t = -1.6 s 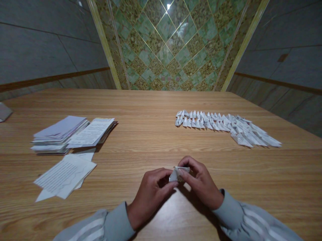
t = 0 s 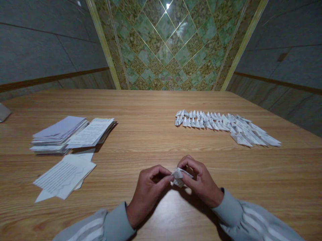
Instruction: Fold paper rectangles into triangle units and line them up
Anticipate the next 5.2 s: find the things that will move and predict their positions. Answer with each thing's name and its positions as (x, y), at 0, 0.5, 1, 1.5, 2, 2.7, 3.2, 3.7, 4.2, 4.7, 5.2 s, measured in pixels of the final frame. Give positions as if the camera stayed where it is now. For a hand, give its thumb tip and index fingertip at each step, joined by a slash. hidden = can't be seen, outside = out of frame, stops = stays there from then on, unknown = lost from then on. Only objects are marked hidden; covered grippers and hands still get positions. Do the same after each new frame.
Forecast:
small folded printed white paper: (180, 177) (177, 179) (179, 184) (173, 177) (174, 180) (174, 180) (172, 175) (173, 171) (177, 178) (178, 176) (171, 178)
left hand: (174, 176)/(173, 181) (174, 175)/(174, 181) (176, 179)/(174, 185) (170, 172)/(169, 176) (172, 172)/(170, 179) (176, 177)/(173, 186) (169, 168)/(167, 173) (168, 167)/(170, 172) (173, 171)/(172, 179) (175, 173)/(172, 173) (169, 169)/(169, 167)
right hand: (177, 172)/(179, 175) (178, 172)/(176, 178) (178, 168)/(183, 180) (175, 172)/(176, 178) (176, 171)/(178, 179) (175, 172)/(177, 177) (178, 168)/(180, 174) (179, 167)/(179, 171) (178, 168)/(181, 174) (178, 165)/(180, 171) (176, 173)/(173, 172)

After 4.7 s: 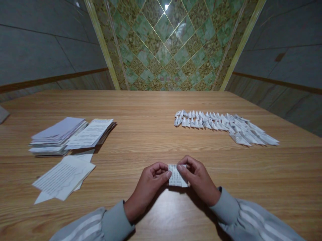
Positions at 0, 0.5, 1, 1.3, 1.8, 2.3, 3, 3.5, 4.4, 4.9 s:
small folded printed white paper: (177, 175) (171, 178) stops
left hand: (174, 172)/(172, 173) (168, 169)/(168, 167) (168, 170)/(169, 171) (167, 173)/(169, 175) (165, 181)/(162, 181) (163, 177)/(161, 180) (162, 172)/(160, 176) (161, 172)/(159, 175) (163, 174)/(168, 172) (161, 174)/(164, 172)
right hand: (177, 165)/(179, 171) (176, 172)/(172, 172) (175, 177)/(168, 179) (173, 181)/(169, 181) (171, 190)/(168, 180) (172, 186)/(169, 179) (174, 173)/(177, 178) (175, 173)/(178, 177) (175, 174)/(178, 174) (178, 175)/(179, 175)

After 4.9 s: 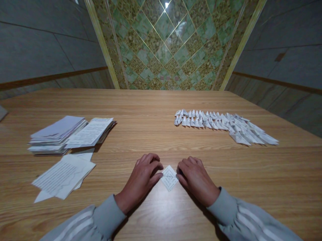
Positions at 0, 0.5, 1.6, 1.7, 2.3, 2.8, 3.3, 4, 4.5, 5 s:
small folded printed white paper: (169, 178) (171, 180) (174, 174) (173, 174) (170, 175) (170, 174) (175, 180) (174, 182) (170, 168) (171, 173)
left hand: (162, 173)/(164, 171) (164, 174)/(164, 177) (166, 174)/(164, 172) (166, 174)/(165, 170) (167, 172)/(165, 181) (167, 172)/(164, 179) (170, 178)/(165, 184) (171, 181)/(168, 181) (165, 167)/(163, 171) (169, 172)/(164, 173)
right hand: (178, 174)/(179, 175) (171, 176)/(173, 173) (170, 174)/(173, 177) (172, 171)/(176, 179) (173, 171)/(176, 179) (173, 175)/(173, 174) (172, 178)/(177, 183) (170, 179)/(175, 185) (167, 183)/(170, 171) (173, 173)/(174, 177)

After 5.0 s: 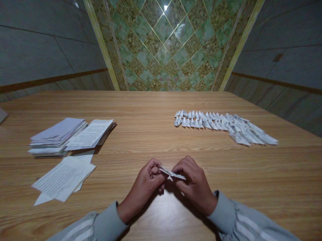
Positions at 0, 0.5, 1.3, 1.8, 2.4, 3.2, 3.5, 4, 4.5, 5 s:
small folded printed white paper: (172, 174) (169, 178) (170, 166) (170, 165) (170, 166) (170, 168) (171, 169) (173, 166) (172, 168) (171, 175)
left hand: (170, 173)/(164, 174) (169, 173)/(168, 166) (168, 175)/(166, 175) (167, 173)/(162, 174) (167, 170)/(160, 175) (168, 170)/(159, 175) (167, 171)/(159, 168) (165, 168)/(160, 169) (164, 169)/(158, 169) (169, 179)/(172, 178)
right hand: (173, 174)/(174, 178) (172, 178)/(167, 175) (175, 171)/(174, 171) (176, 170)/(177, 171) (176, 168)/(178, 172) (175, 167)/(182, 170) (176, 167)/(181, 168) (179, 163)/(183, 164) (177, 166)/(182, 166) (174, 168)/(178, 171)

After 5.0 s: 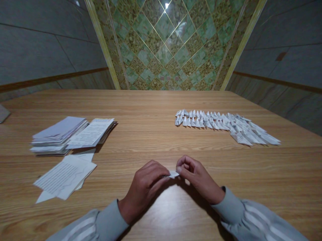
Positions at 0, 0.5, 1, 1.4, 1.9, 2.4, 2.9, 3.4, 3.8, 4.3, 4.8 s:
left hand: (170, 178)/(173, 177) (171, 176)/(171, 183) (168, 173)/(168, 179) (165, 169)/(164, 177) (166, 169)/(165, 176) (168, 172)/(164, 177) (173, 177)/(172, 173) (169, 170)/(165, 169) (174, 182)/(166, 172) stops
right hand: (175, 168)/(179, 171) (171, 175)/(173, 182) (173, 174)/(174, 181) (174, 173)/(175, 181) (174, 175)/(172, 182) (173, 177)/(173, 183) (175, 169)/(177, 177) (173, 173)/(170, 174) (171, 175)/(172, 173) (169, 179)/(172, 176) (169, 178)/(172, 175)

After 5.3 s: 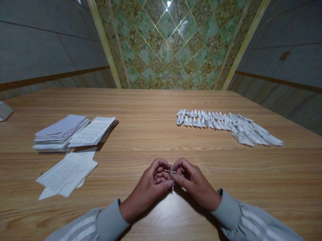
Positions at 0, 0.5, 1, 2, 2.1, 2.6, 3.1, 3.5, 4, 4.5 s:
small folded printed white paper: (172, 175) (171, 174) (171, 176) (170, 174) (169, 174) (170, 177) (176, 178) (178, 176) (174, 175) (175, 181)
left hand: (175, 181)/(170, 172) (173, 177)/(169, 170) (170, 174)/(169, 175) (175, 179)/(171, 181) (175, 179)/(172, 179) (175, 181)/(170, 186) (177, 184)/(174, 190) (179, 187)/(177, 187) (176, 180)/(171, 188) (173, 176)/(171, 182)
right hand: (170, 175)/(173, 174) (176, 173)/(173, 169) (176, 171)/(172, 175) (172, 174)/(174, 179) (172, 174)/(175, 179) (173, 173)/(175, 180) (172, 172)/(175, 181) (174, 169)/(178, 180) (176, 168)/(180, 177) (174, 171)/(175, 179)

